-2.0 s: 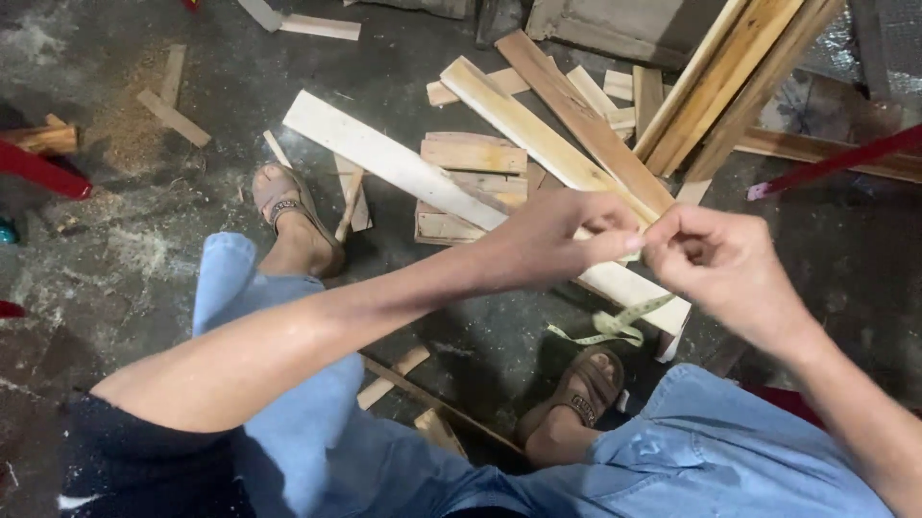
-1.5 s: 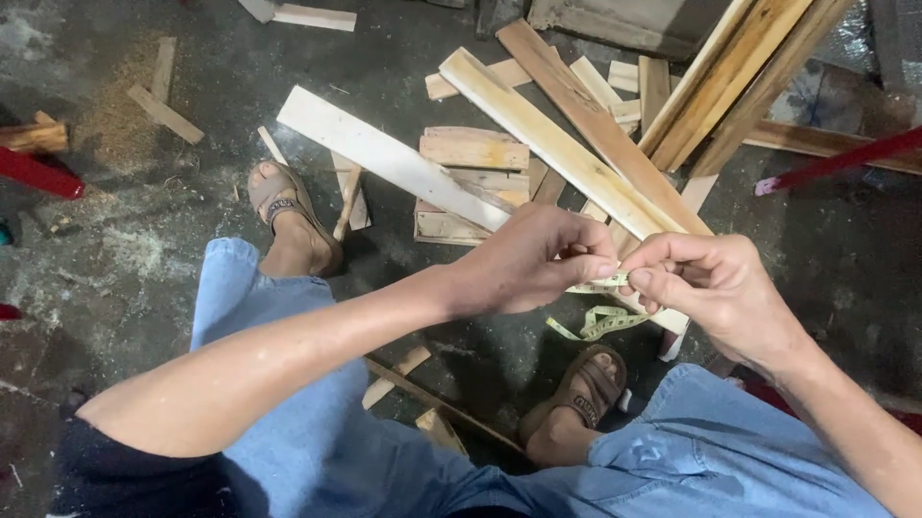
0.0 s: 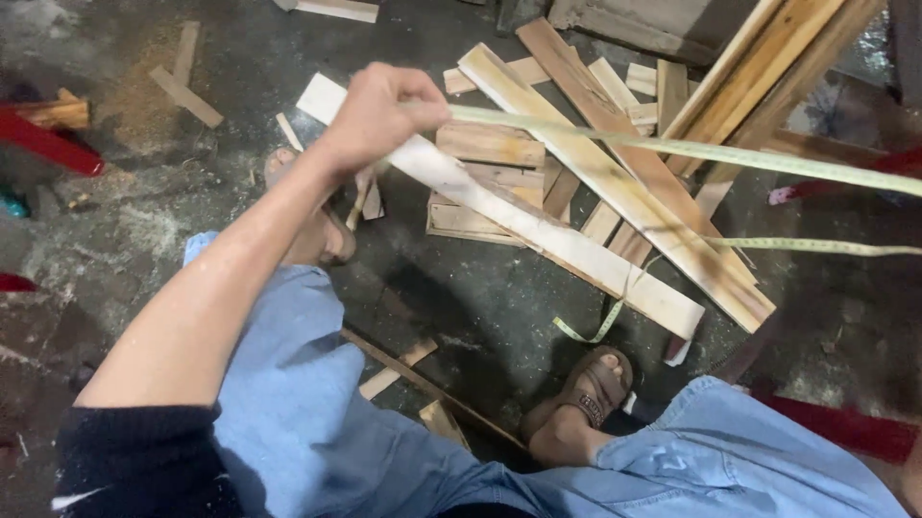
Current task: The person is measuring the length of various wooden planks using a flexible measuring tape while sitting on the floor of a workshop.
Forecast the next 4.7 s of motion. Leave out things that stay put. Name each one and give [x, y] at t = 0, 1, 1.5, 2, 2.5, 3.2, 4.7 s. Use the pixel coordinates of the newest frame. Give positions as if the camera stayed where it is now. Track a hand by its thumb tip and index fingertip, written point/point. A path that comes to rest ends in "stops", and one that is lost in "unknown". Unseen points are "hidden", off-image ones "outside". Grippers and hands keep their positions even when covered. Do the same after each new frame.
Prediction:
pale green flexible measuring tape: [691, 150] [591, 220] [568, 261] [556, 267] [518, 244] [497, 242] [507, 253]
left hand: [440, 119]/[444, 118] [268, 79]/[272, 74] [307, 61]/[316, 60] [265, 81]/[274, 81] [285, 109]/[291, 108] [279, 122]/[284, 119] [249, 136]/[255, 141]

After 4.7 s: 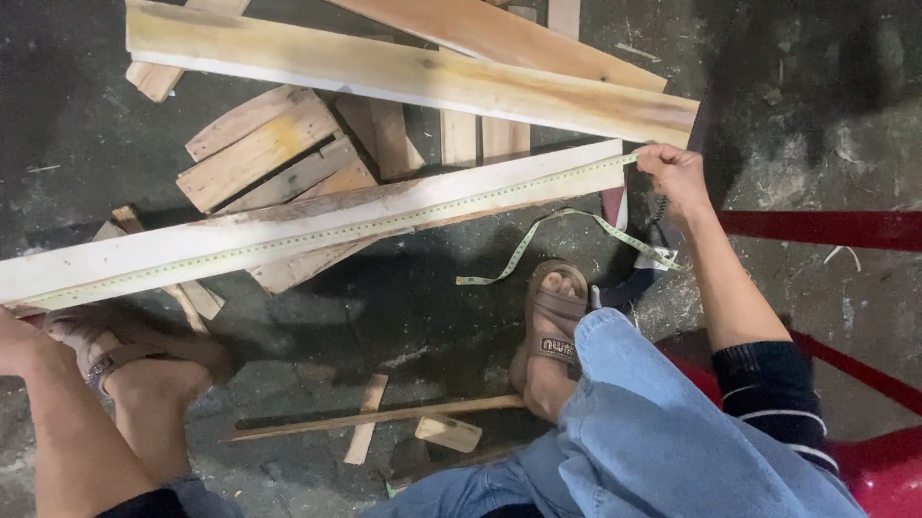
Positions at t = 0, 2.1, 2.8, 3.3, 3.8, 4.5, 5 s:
pale green flexible measuring tape: [375, 223] [378, 233] [377, 230] [388, 210] [436, 234] [443, 228] [461, 218]
right hand: [641, 163]/[638, 154] [629, 181]/[622, 167] [627, 176]/[626, 172] [635, 181]/[637, 179] [671, 255]/[676, 241] [687, 276]/[697, 264] [707, 288]/[723, 286]

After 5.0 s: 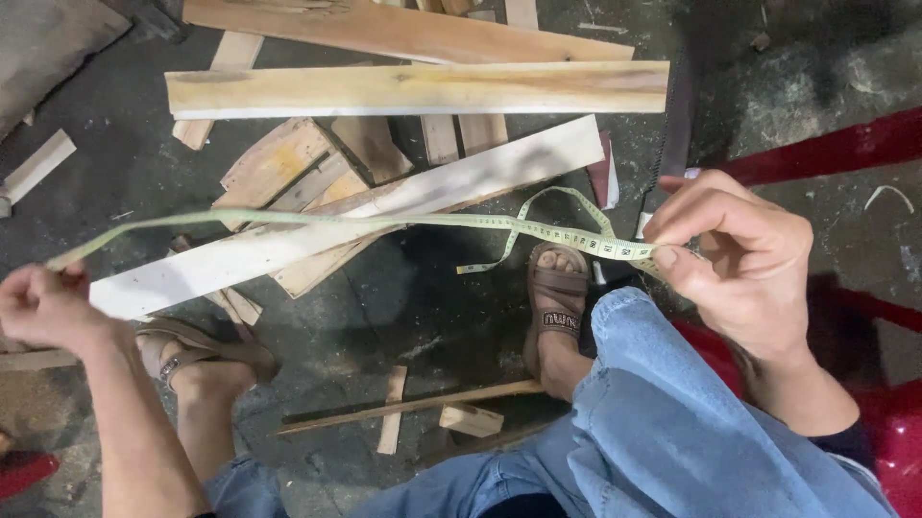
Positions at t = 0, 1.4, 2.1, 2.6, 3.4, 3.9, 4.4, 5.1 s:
pale green flexible measuring tape: [425, 219] [558, 379] [429, 384] [428, 361] [386, 181] [389, 153] [349, 159] [419, 110]
left hand: [46, 278]/[35, 269] [512, 408]/[524, 390] [340, 423]/[359, 424] [428, 345]/[377, 346] outside unknown
right hand: [650, 257]/[661, 253] [619, 377]/[614, 390] [496, 361]/[499, 351] [460, 386]/[468, 386] [717, 47]/[721, 45] [759, 59]/[756, 56] [755, 70]/[754, 67] [698, 86]/[695, 84]

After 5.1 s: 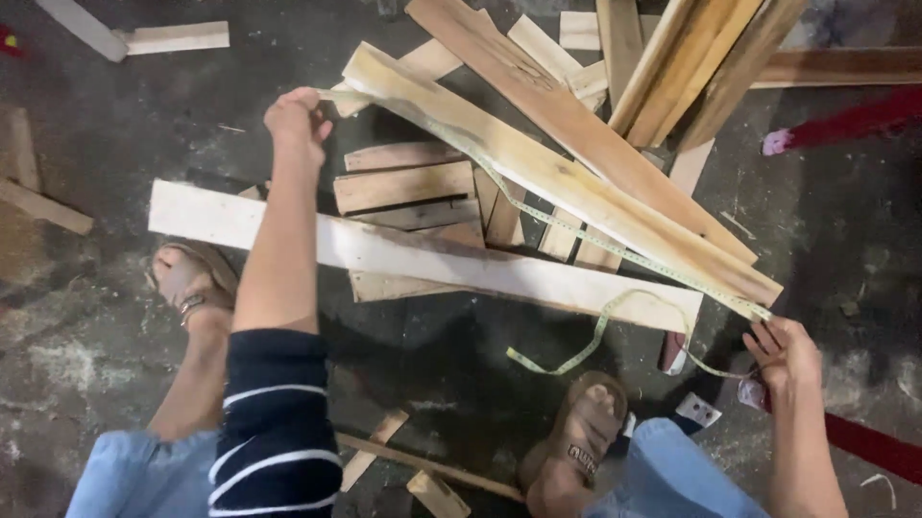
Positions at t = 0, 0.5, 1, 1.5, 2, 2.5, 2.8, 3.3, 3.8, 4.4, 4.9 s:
pale green flexible measuring tape: [562, 224] [554, 234] [646, 280] [616, 238] [647, 259] [680, 291] [654, 324] [673, 346] [682, 434] [732, 342] [645, 315]
white plank with bark edge: [425, 259] [425, 259] [431, 274] [438, 306] [418, 322] [421, 338] [425, 332] [429, 325] [418, 354] stops
left hand: [308, 100]/[311, 89] [334, 93]/[341, 84] [309, 226]/[309, 220] [361, 274]/[343, 287] [351, 285]/[335, 295] [363, 290]/[346, 273] [420, 363]/[453, 321] [411, 316]/[417, 306] [679, 440]/[690, 394] [413, 310]/[414, 293] [245, 329]/[248, 311]
right hand: [779, 324]/[776, 320] [764, 318]/[766, 316] [761, 310]/[761, 307] [767, 307]/[769, 306] [805, 341]/[807, 337] [827, 372]/[831, 370] [768, 369]/[777, 368] [812, 396]/[811, 385] [737, 427]/[737, 428] outside outside

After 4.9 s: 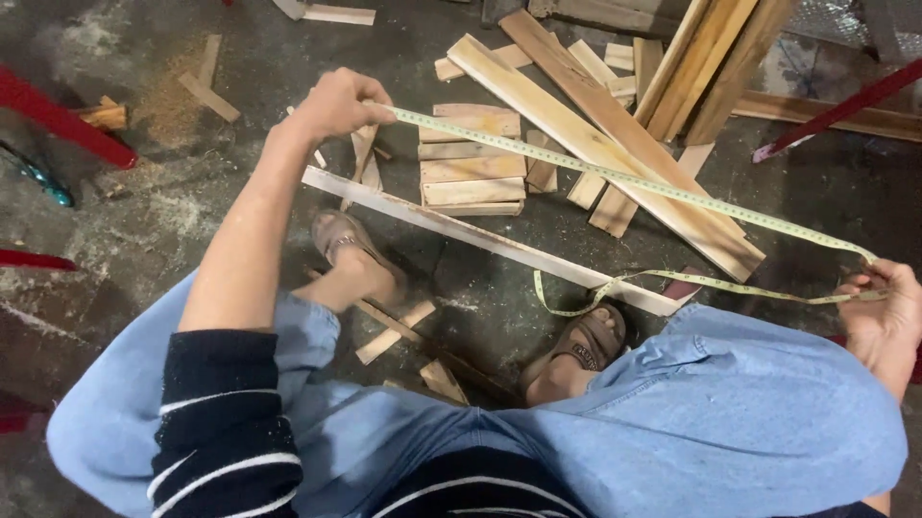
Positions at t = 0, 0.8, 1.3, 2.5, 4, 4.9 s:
pale green flexible measuring tape: [648, 186] [608, 197] [539, 182] [493, 169] [553, 185] [564, 228]
yellowish wooden plank: [605, 158] [605, 158] [592, 161] [603, 172] [543, 200] [543, 200]
left hand: [383, 121]/[386, 114] [290, 94]/[298, 91] [329, 35]/[327, 24] [271, 19]/[271, 16] [334, 75]/[343, 69] [365, 132]/[365, 133]
right hand: [882, 266]/[879, 261] [844, 289]/[845, 284] [701, 254]/[700, 250] [646, 203]/[644, 202] [774, 304]/[774, 302] [774, 336]/[775, 333]

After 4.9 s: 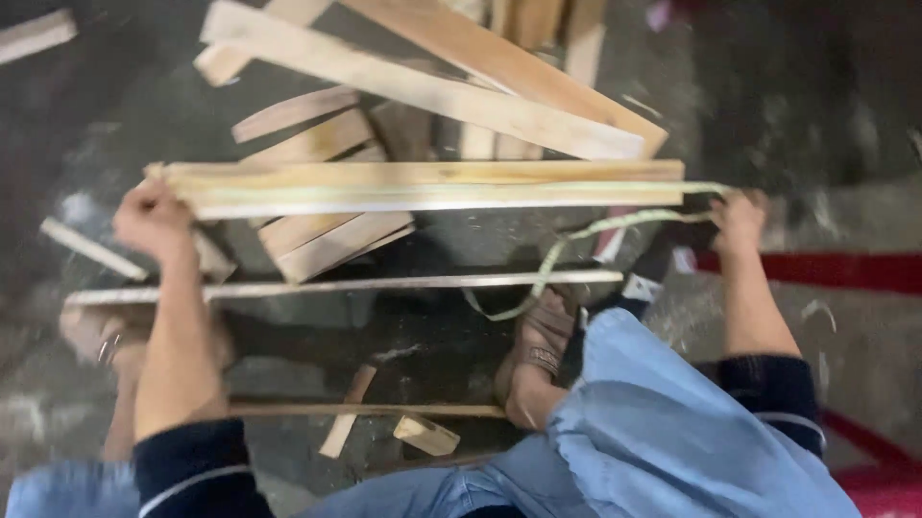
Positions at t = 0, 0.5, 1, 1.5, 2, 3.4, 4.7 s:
pale green flexible measuring tape: [475, 190] [476, 198] [474, 203] [478, 202] [502, 213] [529, 168] [622, 144]
yellowish wooden plank: [418, 187] [418, 187] [418, 187] [418, 187] [418, 187] [295, 169] [265, 204]
left hand: [159, 193]/[161, 194] [155, 211]/[149, 221] [156, 213]/[151, 221] [155, 212]/[151, 221] [159, 219]/[154, 219] [195, 196]/[157, 193] [322, 288]/[321, 284]
right hand: [731, 195]/[731, 190] [711, 203]/[707, 199] [709, 203]/[707, 198] [720, 200]/[718, 196] [690, 196]/[689, 195] [619, 186]/[625, 184] [825, 176]/[818, 164]

